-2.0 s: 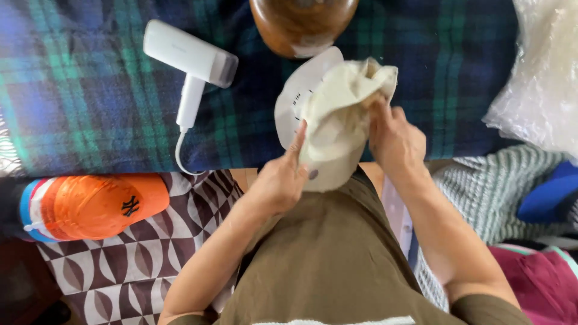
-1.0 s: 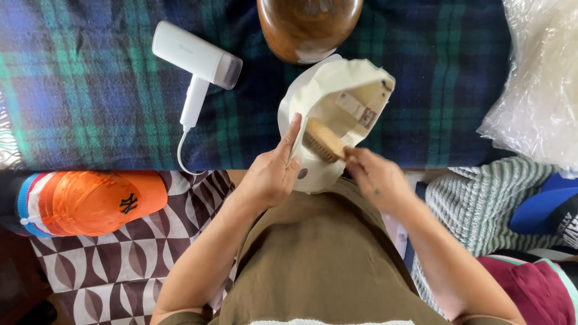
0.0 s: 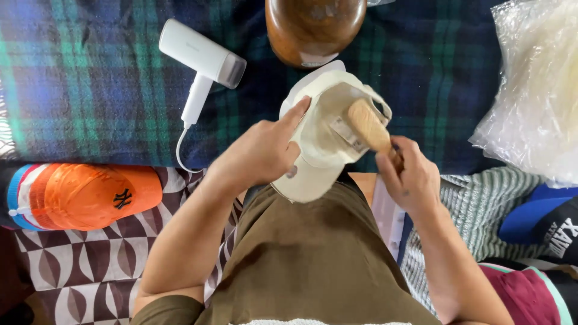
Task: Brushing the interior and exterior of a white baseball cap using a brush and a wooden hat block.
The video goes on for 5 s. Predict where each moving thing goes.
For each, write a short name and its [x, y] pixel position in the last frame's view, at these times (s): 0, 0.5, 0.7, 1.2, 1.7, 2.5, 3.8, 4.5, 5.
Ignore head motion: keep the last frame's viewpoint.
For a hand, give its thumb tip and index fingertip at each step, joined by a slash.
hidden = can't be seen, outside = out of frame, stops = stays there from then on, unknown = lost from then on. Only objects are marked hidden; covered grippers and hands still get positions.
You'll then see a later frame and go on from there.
cream baseball cap: [330, 131] [333, 136] [331, 104] [310, 86] [304, 83] [320, 90] [342, 89] [341, 83] [339, 84]
wooden brush: [374, 132] [414, 60] [445, 47] [329, 111] [328, 107] [308, 138] [332, 136] [328, 140] [348, 104]
left hand: [292, 151]/[308, 102] [330, 101]/[322, 77] [313, 151]/[290, 93] [278, 107]/[269, 80] [274, 105]/[259, 81] [287, 114]/[281, 100] [328, 69]/[333, 36] [329, 77]/[331, 40] [323, 87]/[328, 48]
right hand: [378, 157]/[391, 139] [376, 98]/[402, 99] [388, 78]/[416, 92] [344, 140]/[351, 118] [341, 150]/[348, 125] [322, 173]/[326, 155] [354, 163]/[340, 145] [344, 155]/[327, 144] [365, 132]/[358, 111]

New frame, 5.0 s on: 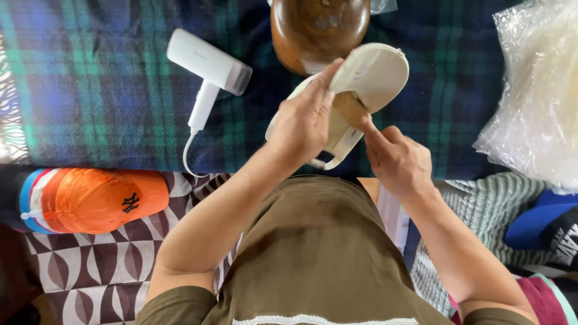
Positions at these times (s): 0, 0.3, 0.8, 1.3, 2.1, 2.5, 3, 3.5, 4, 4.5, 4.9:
cream baseball cap: [348, 95] [349, 102] [347, 104] [348, 104] [317, 97] [319, 97] [323, 100] [316, 106] [320, 134] [336, 139] [328, 140]
wooden brush: [355, 113] [342, 139] [350, 129] [336, 160] [328, 137] [337, 128] [335, 133] [400, 112] [424, 63] [394, 65] [353, 89]
left hand: [332, 97]/[338, 61] [328, 98]/[339, 64] [321, 110]/[327, 77] [316, 102]/[320, 72] [281, 120]/[268, 98] [281, 119]/[262, 102] [285, 118]/[266, 94] [270, 104]/[252, 74] [284, 116]/[280, 87] [304, 132]/[305, 98] [307, 134]/[302, 104]
right hand: [372, 140]/[365, 119] [351, 163]/[342, 149] [372, 160]/[358, 141] [349, 177]/[345, 168] [348, 171]/[345, 152] [346, 165]/[353, 148] [346, 166]/[350, 145] [400, 145]/[417, 133] [411, 99]/[429, 108] [388, 94]/[406, 103] [353, 123]/[365, 123]

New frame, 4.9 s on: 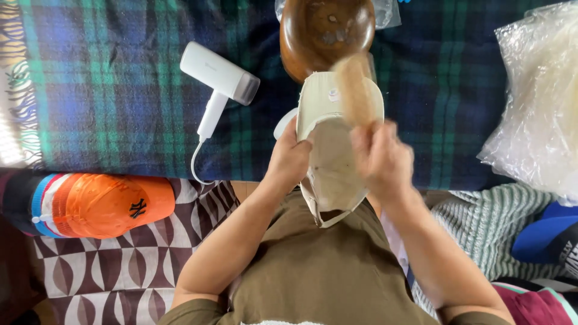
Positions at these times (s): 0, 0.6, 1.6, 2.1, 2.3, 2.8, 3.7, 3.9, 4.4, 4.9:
cream baseball cap: [332, 144] [337, 130] [365, 153] [354, 104] [361, 109] [345, 118] [332, 136] [325, 138] [314, 135] [334, 104]
wooden brush: [358, 95] [396, 95] [364, 124] [437, 135] [359, 144] [344, 140] [361, 129] [338, 152] [402, 135] [424, 34]
left hand: [312, 138]/[307, 109] [311, 137]/[302, 108] [316, 156]/[303, 134] [287, 134]/[287, 128] [298, 144]/[301, 140] [298, 152]/[300, 145] [290, 160]/[294, 151] [287, 157]/[288, 146] [266, 138]/[268, 127] [278, 51]/[309, 17]
right hand: [357, 128]/[369, 128] [385, 125]/[398, 129] [420, 117]/[416, 114] [430, 172]/[436, 171] [369, 176]/[364, 167] [350, 168]/[356, 157] [370, 157]/[375, 139] [351, 174]/[348, 160] [403, 157]/[416, 153] [378, 74]/[404, 72]

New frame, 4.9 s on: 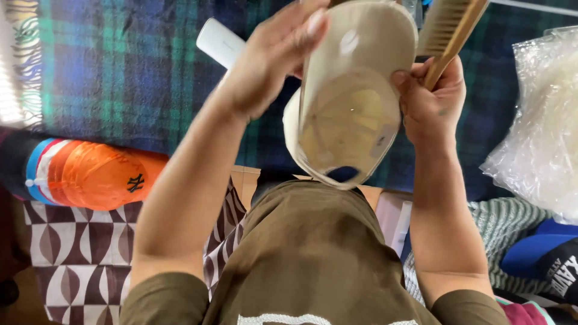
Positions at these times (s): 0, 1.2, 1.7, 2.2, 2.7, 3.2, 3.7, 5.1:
cream baseball cap: [350, 97] [346, 103] [363, 94] [376, 78] [349, 94] [316, 99] [314, 110] [297, 130]
wooden brush: [452, 34] [349, 106] [347, 122] [345, 137] [361, 126] [408, 135] [409, 119] [409, 119]
white cap shaper insert: [312, 109] [312, 109] [312, 109] [312, 109] [312, 109] [312, 109] [312, 109] [366, 100]
left hand: [322, 22]/outside [345, 73]/[339, 83] [360, 68]/[350, 82] [345, 74]/[353, 47] [300, 117]/[293, 94] [268, 113]/[263, 95] [268, 127]/[264, 112] [266, 150]/[257, 134]
right hand: [399, 72]/[425, 72] [368, 125]/[355, 100] [362, 143]/[349, 117] [348, 155]/[345, 139] [365, 153]/[375, 137] [409, 144]/[410, 142] [386, 147]/[387, 128] [385, 102]/[387, 101]

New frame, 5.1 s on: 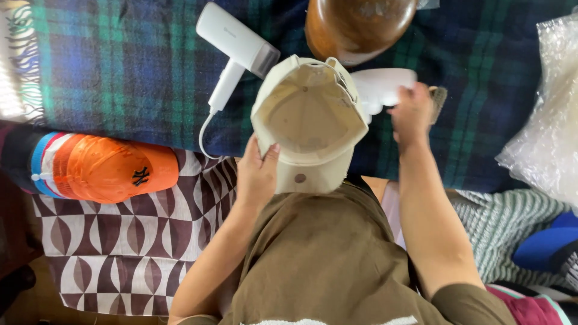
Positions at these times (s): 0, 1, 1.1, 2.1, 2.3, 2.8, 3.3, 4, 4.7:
cream baseball cap: [309, 124] [331, 110] [331, 110] [348, 116] [344, 114] [339, 114] [340, 110] [341, 107] [345, 109]
white cap shaper insert: [379, 88] [386, 123] [367, 131] [358, 127] [352, 111] [341, 104] [343, 100] [345, 103] [352, 108]
left hand: [276, 144]/[265, 127] [304, 125]/[276, 101] [332, 129]/[308, 87] [318, 131]/[327, 124] [326, 111]/[330, 106] [315, 102]/[330, 81] [315, 101]/[330, 82] [319, 92]/[330, 72] [330, 108]/[339, 90]
right hand: [400, 90]/[402, 90] [439, 90]/[440, 75] [387, 95]/[378, 77] [394, 142]/[394, 135] [381, 134]/[381, 125] [372, 108]/[375, 103] [368, 110]/[366, 76] [314, 135]/[318, 125] [313, 129]/[314, 129]

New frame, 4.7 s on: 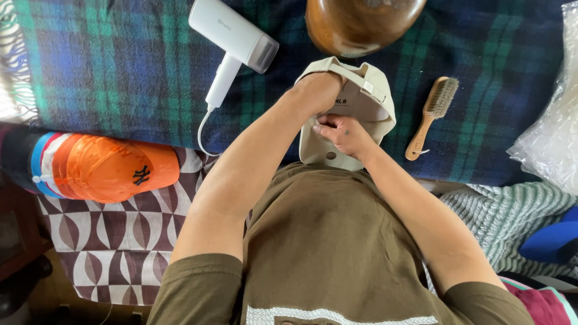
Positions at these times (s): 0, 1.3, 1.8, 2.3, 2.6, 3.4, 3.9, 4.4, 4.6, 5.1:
cream baseball cap: [348, 107] [347, 109] [342, 113] [341, 116] [346, 114] [343, 119] [347, 115] stops
white cap shaper insert: [356, 103] [359, 108] [357, 106] [360, 107] [363, 102] [363, 115] [363, 111] [361, 115] [362, 116] [357, 118]
left hand: [332, 106]/[341, 86] [327, 100]/[339, 108] [329, 95]/[345, 82] [332, 88]/[352, 65] [345, 93]/[361, 76] [341, 110]/[361, 104] [342, 99]/[371, 81] [342, 114]/[353, 111] [347, 97]/[353, 105] [360, 80]/[356, 90]
right hand: [314, 128]/[315, 127] [312, 139]/[306, 132] [373, 123]/[374, 121] [380, 112]/[384, 112] [378, 122]/[378, 119] [375, 127]/[388, 140] [377, 135]/[375, 132] [375, 127]/[379, 126] [375, 125]/[383, 130] [382, 116]/[388, 125]

